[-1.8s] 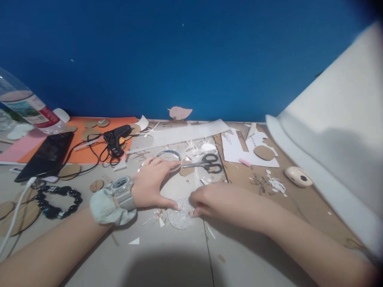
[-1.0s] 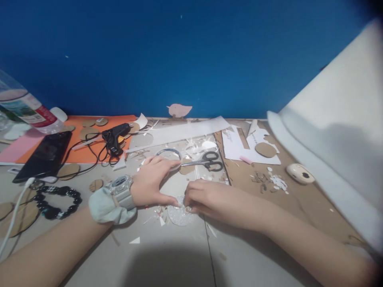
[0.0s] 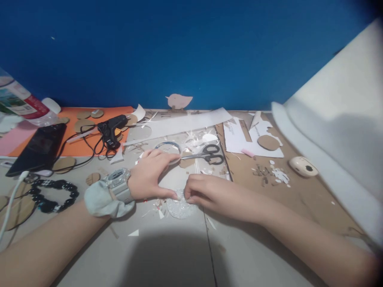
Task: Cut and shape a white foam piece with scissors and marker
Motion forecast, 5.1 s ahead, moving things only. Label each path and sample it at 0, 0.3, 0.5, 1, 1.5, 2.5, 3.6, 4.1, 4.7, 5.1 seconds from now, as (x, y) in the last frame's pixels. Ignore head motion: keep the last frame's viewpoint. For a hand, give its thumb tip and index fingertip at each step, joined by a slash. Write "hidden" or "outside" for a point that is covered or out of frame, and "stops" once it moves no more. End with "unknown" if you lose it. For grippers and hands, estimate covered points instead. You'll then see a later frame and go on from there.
thin white tape roll: (168, 151) (168, 151) (167, 150) (166, 149) (176, 148) (185, 159) (165, 145) (168, 155) stops
black-handled scissors: (205, 155) (205, 155) (205, 155) (205, 155) (205, 155) hidden (204, 153) (210, 146) stops
left hand: (181, 199)/(180, 156) (180, 183)/(180, 155) (171, 162)/(176, 151) (168, 157)/(172, 142) (175, 163)/(180, 157) (179, 177)/(187, 172) (171, 163)/(173, 151) (176, 172)/(178, 161) (176, 171)/(177, 158) (175, 171)/(178, 156)
right hand: (192, 196)/(189, 201) (192, 198)/(191, 202) (194, 188)/(192, 192) (198, 171)/(197, 178) (197, 157)/(195, 154) (204, 144)/(208, 160) (220, 151)/(222, 158) (197, 164)/(188, 148) (191, 177)/(173, 158) (197, 177)/(178, 162)

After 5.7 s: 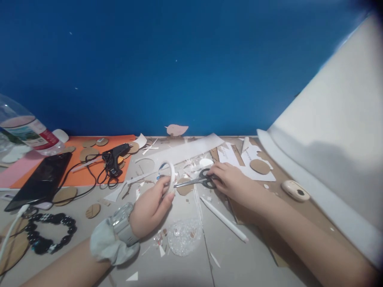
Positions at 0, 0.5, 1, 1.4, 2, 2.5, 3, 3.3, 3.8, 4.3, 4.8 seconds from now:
thin white tape roll: (167, 178) (156, 170) (164, 173) (167, 175) (170, 177) stops
black-handled scissors: (199, 180) (204, 169) (195, 194) (187, 197) stops
left hand: (172, 193)/(175, 180) (160, 184)/(165, 172) (165, 186)/(171, 178) (168, 192)/(174, 186) (168, 193)/(174, 189) (170, 193)/(175, 194) stops
right hand: (215, 180)/(209, 179) (214, 177)/(212, 176) (189, 207)/(186, 197) (194, 209)/(192, 196) (193, 210)/(199, 206) (193, 207)/(200, 206) (191, 209)/(201, 208) (191, 208)/(201, 209) (191, 207)/(202, 208) stops

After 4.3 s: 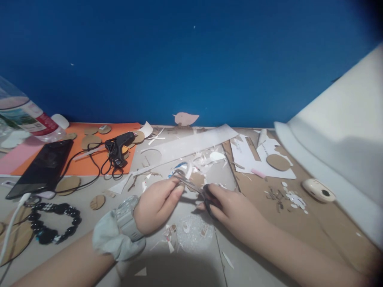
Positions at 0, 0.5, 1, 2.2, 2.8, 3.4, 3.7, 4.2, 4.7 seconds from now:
thin white tape roll: (182, 171) (182, 172) (181, 171) (174, 174) stops
black-handled scissors: (201, 192) (201, 193) (200, 192) (199, 190) (200, 195) (202, 190) (215, 183) (216, 187) (216, 187)
tiny white tape piece: hidden hidden hidden hidden hidden hidden (215, 195) (210, 194) (206, 200)
left hand: (182, 188)/(184, 195) (182, 187)/(186, 193) (180, 189)/(187, 188) (164, 174)/(170, 167) (179, 184)/(181, 186) (173, 182)/(198, 184) (178, 187)/(216, 195) (178, 188)/(208, 190) (181, 190)/(212, 190)
right hand: (204, 203)/(215, 206) (205, 202)/(213, 205) (208, 203)/(213, 205) (209, 201)/(209, 200) (207, 201)/(206, 198) (212, 199)/(207, 190) (225, 189)/(217, 182) (218, 196)/(211, 194) (215, 193)/(209, 195)

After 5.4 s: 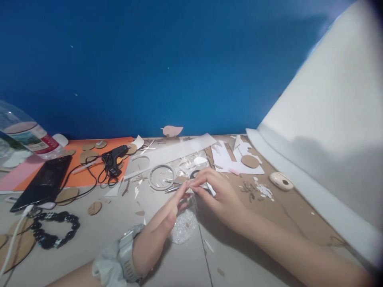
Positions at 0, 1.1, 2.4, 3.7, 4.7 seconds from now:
tiny white tape piece: (189, 190) (192, 201) (195, 203) hidden (185, 213)
left hand: (175, 204)/(187, 184) (193, 226)/(186, 224) (177, 194)/(175, 199) (187, 204)/(183, 211) (183, 202)/(181, 207)
right hand: (195, 185)/(194, 190) (195, 199)/(196, 202) (198, 201)/(199, 206) (187, 218)/(192, 214) (189, 212)/(190, 216)

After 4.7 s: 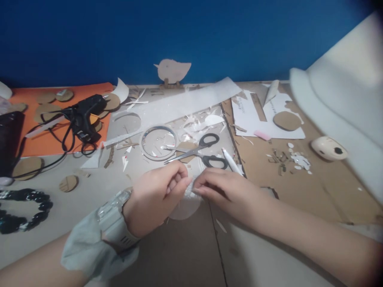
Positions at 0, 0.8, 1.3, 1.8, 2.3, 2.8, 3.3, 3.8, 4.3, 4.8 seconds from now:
tiny white tape piece: (191, 190) (194, 194) (195, 192) (194, 197) (193, 194) (193, 197) stops
right hand: (197, 189)/(197, 193) (198, 198)/(194, 193) (195, 194)/(198, 193) (198, 196)/(197, 198) (198, 197)/(197, 201) (198, 197)/(197, 201) (198, 197)/(195, 201) (198, 197)/(198, 201) (198, 197)/(194, 198) (198, 196)/(199, 200)

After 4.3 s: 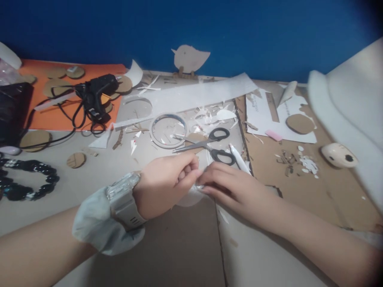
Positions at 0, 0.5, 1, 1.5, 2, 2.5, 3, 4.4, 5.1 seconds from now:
tiny white tape piece: (199, 187) (200, 187) (200, 179) (201, 175) hidden hidden hidden hidden hidden
left hand: (197, 170)/(192, 177) (199, 170)/(193, 177) (199, 168)/(194, 175) (200, 174)/(192, 179) (197, 223)/(205, 223) unknown
right hand: (203, 187)/(200, 188) (204, 186)/(205, 190) (201, 180)/(203, 179) (201, 180)/(205, 181) (203, 182)/(204, 181) (203, 183)/(203, 181) (201, 182)/(204, 186) (226, 150)/(222, 155) (221, 167)/(228, 189)

